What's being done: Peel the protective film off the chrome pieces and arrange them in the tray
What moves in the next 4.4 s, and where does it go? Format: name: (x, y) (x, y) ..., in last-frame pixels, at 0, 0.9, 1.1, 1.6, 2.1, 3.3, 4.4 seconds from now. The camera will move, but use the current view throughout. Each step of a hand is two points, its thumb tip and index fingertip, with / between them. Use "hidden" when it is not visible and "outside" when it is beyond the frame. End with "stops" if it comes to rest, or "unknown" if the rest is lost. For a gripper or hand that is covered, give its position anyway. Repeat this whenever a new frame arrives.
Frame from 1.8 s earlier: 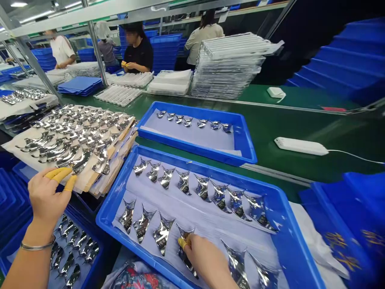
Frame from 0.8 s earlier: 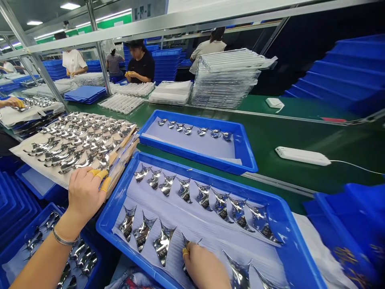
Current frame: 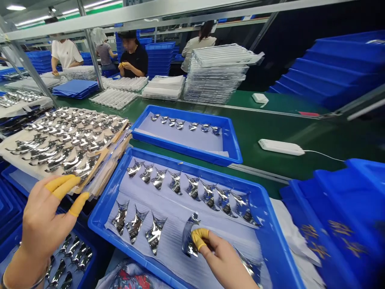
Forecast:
curved chrome piece: (191, 235) hidden hidden outside (306, 270) (307, 265) (277, 257)
left hand: (85, 192)/(85, 180) outside outside (184, 263)/(193, 257) (181, 272)/(194, 257) (192, 285)/(197, 287) (185, 248)/(190, 248)
right hand: (195, 239)/(193, 245) outside outside outside outside (239, 260)/(222, 260) (218, 256)/(204, 260)

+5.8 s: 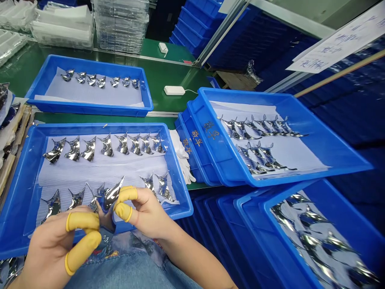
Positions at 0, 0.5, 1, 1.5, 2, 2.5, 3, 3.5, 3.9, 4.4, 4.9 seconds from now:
curved chrome piece: (107, 203) (137, 190) (133, 187) stops
curved chrome piece: (97, 192) (97, 192) (97, 206) (112, 203) (102, 228) (119, 210) (120, 208) (121, 220) (126, 206) (129, 203) (129, 203)
left hand: (102, 234)/(102, 226) (94, 193)/(96, 187) (105, 185)/(99, 186) (105, 185)/(107, 184) (102, 194)/(108, 190) (108, 238)/(112, 200) (113, 226)/(118, 195) (110, 215)/(114, 201) (110, 222)/(118, 201) (108, 224)/(121, 218) (108, 219)/(116, 222)
right hand: (114, 209)/(113, 212) (132, 195)/(131, 195) (129, 193)/(133, 193) (123, 199)/(119, 193) (108, 231)/(108, 234) (114, 228)/(121, 232) (115, 222)/(117, 227) (115, 225)/(115, 226) (124, 218)/(123, 220) (132, 212)/(130, 213) (133, 212)/(132, 208)

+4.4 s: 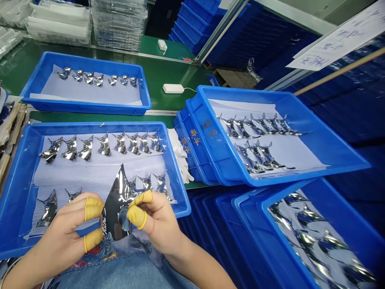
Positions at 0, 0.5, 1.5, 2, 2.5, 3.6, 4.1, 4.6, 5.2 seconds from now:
curved chrome piece: (117, 206) (118, 206) (115, 207) (114, 221) (106, 221) hidden hidden (98, 194) (97, 190)
curved chrome piece: (73, 194) (73, 194) (73, 194) (73, 194) (73, 194) (73, 194) (73, 194) (66, 212) (75, 204)
left hand: (103, 224)/(115, 219) (102, 219)/(111, 223) (109, 238)/(112, 227) (101, 217)/(109, 224) (102, 204)/(109, 200) (103, 235)/(100, 225) (99, 208)/(101, 208) (77, 188)/(75, 188) (84, 185)/(83, 188)
right hand: (125, 213)/(125, 214) (127, 213)/(127, 209) (116, 200)/(117, 199) (123, 201)/(122, 203) (119, 206)/(112, 204) (107, 211)/(110, 210) (107, 210)/(110, 213) (108, 194)/(111, 194) (106, 207)/(113, 212)

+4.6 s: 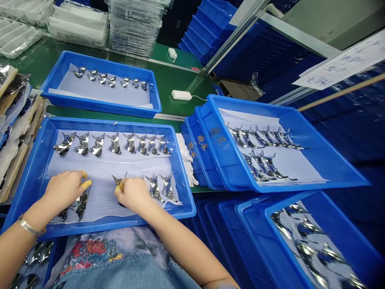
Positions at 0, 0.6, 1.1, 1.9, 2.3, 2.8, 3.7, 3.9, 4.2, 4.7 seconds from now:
curved chrome piece: (80, 204) (94, 195) (121, 208) (131, 205) (129, 211) (130, 213) (138, 198) (138, 198) (139, 197) (139, 195)
left hand: (89, 182)/(86, 182) (99, 179)/(97, 182) (113, 184)/(112, 187) (114, 202)/(124, 190) (116, 207)/(121, 209) (114, 206)/(124, 204) (121, 251)/(130, 217) (119, 237)/(127, 221) (120, 234)/(123, 232) (123, 241)/(128, 223)
right hand: (118, 190)/(120, 191) (117, 202)/(123, 208) (121, 226)/(120, 218) (118, 230)/(128, 229) (119, 224)/(121, 221) (124, 223)/(122, 219) (142, 208)/(139, 207) (147, 200)/(140, 201) (150, 195)/(143, 197) (138, 189)/(135, 192)

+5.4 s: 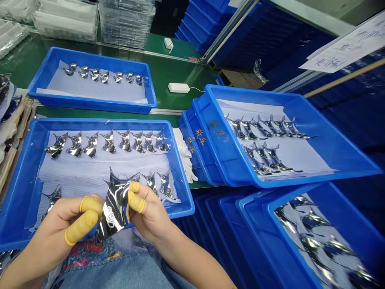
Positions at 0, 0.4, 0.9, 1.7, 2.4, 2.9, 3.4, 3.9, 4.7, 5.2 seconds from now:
curved chrome piece: (109, 184) (109, 184) (109, 184) (109, 184) (109, 184) (109, 184) (109, 184) (109, 184) (109, 194) (116, 193)
curved chrome piece: (116, 207) (116, 206) (116, 207) (117, 206) (102, 210) (98, 212) (91, 204) (111, 186) (94, 193) (94, 193)
curved chrome piece: (52, 199) (52, 199) (52, 199) (52, 199) (52, 199) (52, 199) (52, 199) (52, 199) (50, 210) (47, 209)
left hand: (102, 213)/(103, 230) (106, 209)/(113, 208) (104, 209)/(109, 212) (110, 243)/(109, 238) (90, 229)/(93, 221) (87, 213)/(90, 215) (83, 216)/(85, 216) (60, 186)/(64, 181) (58, 187)/(55, 193) (43, 188)/(49, 184)
right hand: (128, 194)/(126, 200) (127, 198)/(123, 201) (127, 202)/(119, 199) (112, 207)/(111, 207) (103, 214)/(110, 212) (101, 215)/(108, 210) (96, 201)/(100, 207) (108, 184)/(107, 189) (111, 186)/(112, 184) (117, 180)/(115, 180)

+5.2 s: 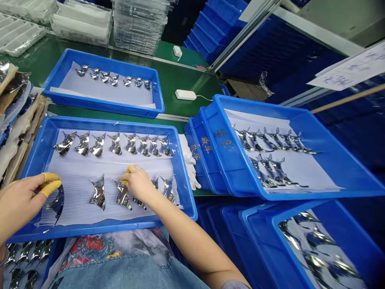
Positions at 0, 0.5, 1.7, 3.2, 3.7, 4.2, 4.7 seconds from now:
curved chrome piece: (123, 194) (126, 187) (126, 187) (126, 187) (126, 187) hidden hidden
curved chrome piece: (97, 193) (98, 194) (112, 186) stops
curved chrome piece: (56, 205) hidden (94, 212) (122, 213) (131, 219) (130, 202) (131, 206)
right hand: (121, 181)/(119, 181) (99, 180)/(99, 176) (95, 220)/(89, 211) (118, 228)/(129, 235) (127, 228)/(122, 228) (134, 214)/(130, 216) (139, 205)/(134, 205)

